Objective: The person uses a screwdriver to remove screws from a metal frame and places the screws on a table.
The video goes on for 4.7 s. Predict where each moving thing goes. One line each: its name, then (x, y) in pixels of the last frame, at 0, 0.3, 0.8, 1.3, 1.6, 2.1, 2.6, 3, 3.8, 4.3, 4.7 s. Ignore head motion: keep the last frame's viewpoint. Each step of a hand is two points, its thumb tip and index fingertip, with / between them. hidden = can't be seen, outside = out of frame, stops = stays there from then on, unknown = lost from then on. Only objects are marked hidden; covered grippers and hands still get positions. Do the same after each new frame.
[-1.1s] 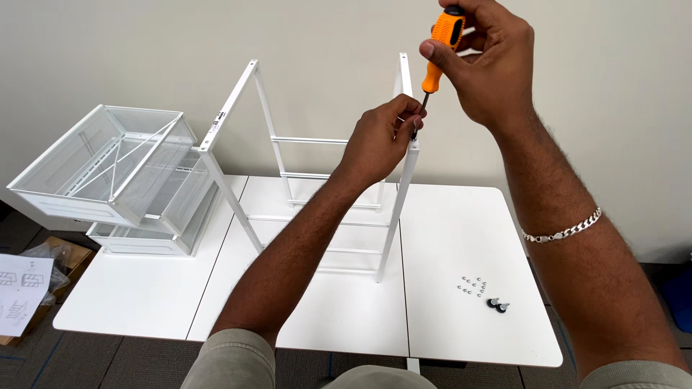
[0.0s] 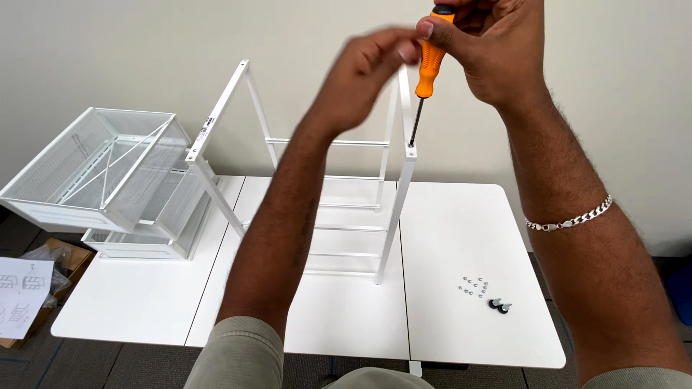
orange and black screwdriver: (428, 71) (426, 71) (427, 65) (425, 69) (425, 67) (421, 61) (426, 56) (425, 63) (432, 70) (422, 67) (427, 74)
left hand: (412, 49)/(430, 36) (405, 50)/(421, 38) (425, 72)/(450, 82) (436, 130)/(420, 101) (415, 155)/(399, 112) (412, 162)/(399, 111) (411, 163)/(398, 112) (413, 161)/(399, 110) (410, 167)/(397, 114) stops
right hand: (419, 22)/(443, 10) (415, 24)/(437, 10) (421, 17)/(435, 6) (416, 21)/(432, 7) (426, 8)/(432, 4) outside outside/(430, 1) (448, 10)/(434, 26) outside/(451, 28) outside/(413, 20) (420, 12)/(437, 41)

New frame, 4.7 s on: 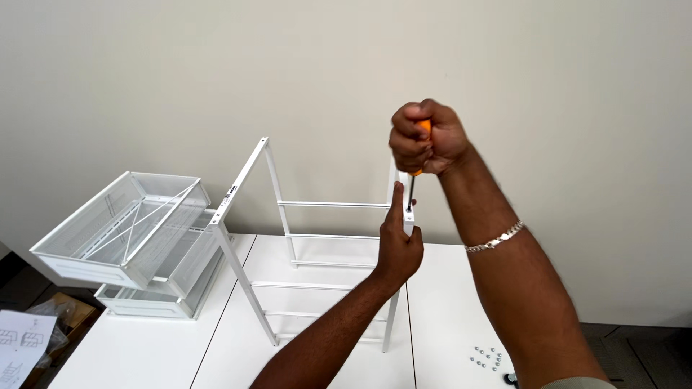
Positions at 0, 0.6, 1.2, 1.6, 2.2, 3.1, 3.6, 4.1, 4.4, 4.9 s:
right hand: (410, 110)/(425, 130) (421, 89)/(419, 115) (408, 90)/(403, 113) (414, 80)/(411, 127) (408, 102)/(424, 131) (407, 90)/(402, 122) (408, 83)/(419, 128) (415, 89)/(413, 123) (434, 86)/(406, 113) (438, 87)/(409, 115)

